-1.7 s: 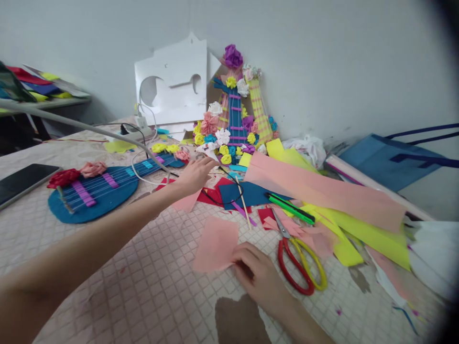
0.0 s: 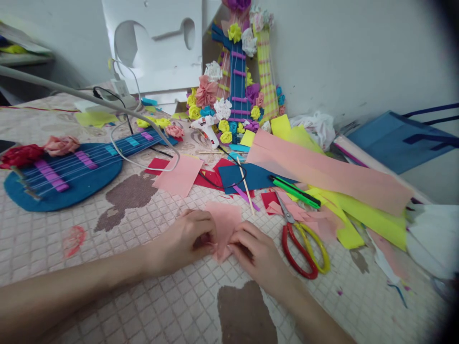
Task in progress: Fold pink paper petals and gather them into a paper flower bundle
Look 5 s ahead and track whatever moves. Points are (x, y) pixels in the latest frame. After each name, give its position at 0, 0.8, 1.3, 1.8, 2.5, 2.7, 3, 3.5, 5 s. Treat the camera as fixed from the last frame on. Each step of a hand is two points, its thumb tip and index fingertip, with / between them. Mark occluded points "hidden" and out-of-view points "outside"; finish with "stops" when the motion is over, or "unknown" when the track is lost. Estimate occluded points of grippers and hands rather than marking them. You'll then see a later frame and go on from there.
left hand: (211, 245)/(212, 247) (209, 242)/(210, 243) (210, 235)/(213, 240) (205, 241)/(212, 245) (208, 238)/(211, 241) (209, 238)/(210, 241) (209, 238)/(210, 241) (209, 238)/(213, 240) (213, 245)/(216, 238)
right hand: (234, 245)/(229, 251) (246, 277)/(234, 253) (234, 247)/(235, 252) (238, 251)/(235, 258) (233, 248)/(234, 252) (236, 244)/(236, 248) (235, 241)/(235, 247) (233, 242)/(233, 246) (232, 240)/(232, 244)

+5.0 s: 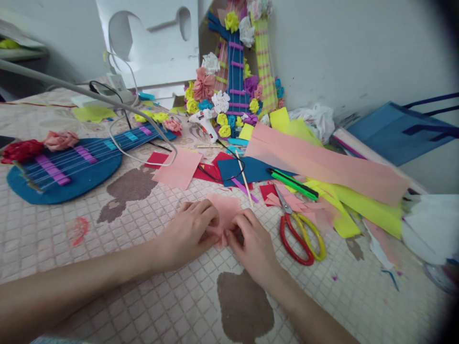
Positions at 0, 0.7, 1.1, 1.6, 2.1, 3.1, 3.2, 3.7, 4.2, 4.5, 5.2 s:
left hand: (212, 235)/(215, 229) (216, 256)/(214, 235) (219, 247)/(215, 235) (208, 216)/(211, 219) (228, 244)/(229, 233) (214, 236)/(225, 230) (215, 236)/(225, 229) (208, 223)/(212, 211) (206, 211)/(209, 214) (211, 239)/(215, 240) (220, 243)/(218, 234)
right hand: (230, 230)/(230, 234) (229, 251)/(227, 234) (224, 236)/(226, 234) (220, 240)/(226, 233) (237, 237)/(234, 222) (244, 228)/(239, 226) (248, 227)/(242, 228) (228, 245)/(224, 234) (236, 233)/(234, 235) (232, 233)/(227, 231) (230, 230)/(228, 232)

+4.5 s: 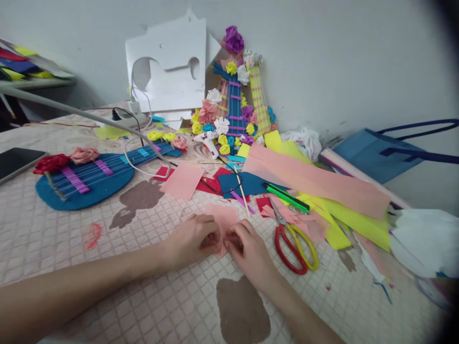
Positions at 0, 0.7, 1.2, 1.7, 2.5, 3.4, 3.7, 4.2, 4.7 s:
pink paper square: (222, 226) (224, 224) (224, 223) (224, 223) (221, 226) (220, 228) (219, 227) (219, 220) (205, 212)
left hand: (212, 246)/(216, 247) (220, 250)/(218, 242) (220, 250)/(218, 242) (220, 250)/(218, 241) (212, 239)/(213, 233) (211, 217)/(209, 208) (208, 213)/(208, 206) (209, 206)/(208, 205) (209, 194)/(201, 199)
right hand: (231, 241)/(226, 239) (229, 238)/(228, 240) (230, 238)/(228, 240) (229, 238)/(229, 236) (226, 243)/(224, 241) (232, 234)/(235, 239) (235, 234)/(236, 238) (240, 227)/(238, 227) (236, 225)/(238, 218)

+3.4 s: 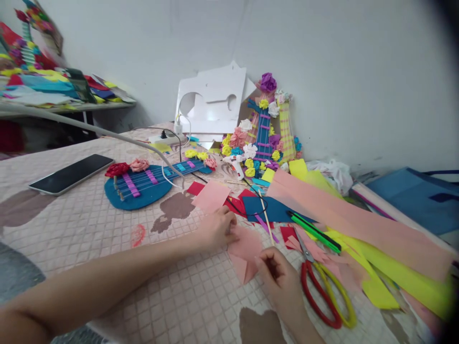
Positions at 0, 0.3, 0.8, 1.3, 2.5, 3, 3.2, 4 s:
pink paper square: (245, 251) (244, 250) (245, 243) (234, 232) (254, 255) (250, 245) (255, 244) (249, 240)
left hand: (236, 238)/(235, 228) (233, 233)/(234, 226) (236, 226)/(234, 225) (240, 215)/(230, 218) (246, 245)/(247, 235) (246, 226)/(245, 225) (242, 233)/(247, 224) (241, 229)/(245, 224)
right hand: (258, 260)/(259, 266) (261, 260)/(261, 265) (267, 254)/(264, 253) (262, 251)/(263, 244) (279, 251)/(271, 250) (272, 262)/(264, 250) (270, 263)/(266, 247) (259, 260)/(254, 263)

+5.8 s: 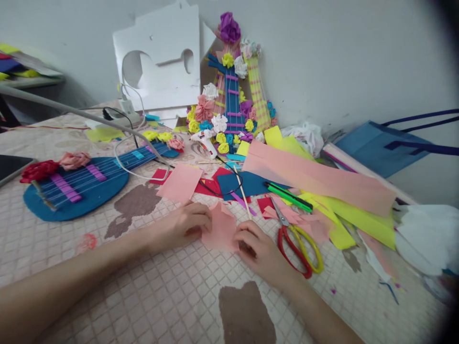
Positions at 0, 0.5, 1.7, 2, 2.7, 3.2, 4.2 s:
right hand: (241, 247)/(233, 247) (232, 240)/(231, 243) (228, 235)/(228, 238) (229, 236)/(228, 238) (227, 234)/(229, 238) (226, 233)/(229, 238) (226, 236)/(225, 238)

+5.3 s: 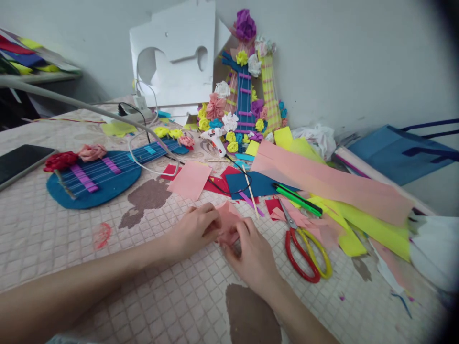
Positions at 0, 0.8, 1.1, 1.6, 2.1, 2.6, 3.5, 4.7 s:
left hand: (217, 232)/(218, 232) (224, 238)/(226, 239) (220, 240)/(225, 235) (221, 241)/(225, 237) (224, 240)/(225, 236) (223, 241)/(224, 236) (226, 244)/(230, 243) (217, 227)/(223, 229)
right hand: (226, 242)/(231, 236) (230, 244)/(232, 237) (239, 237)/(235, 230) (235, 233)/(234, 233) (235, 234)/(233, 231) (241, 230)/(240, 225) (252, 223)/(248, 221) (244, 223)/(237, 217)

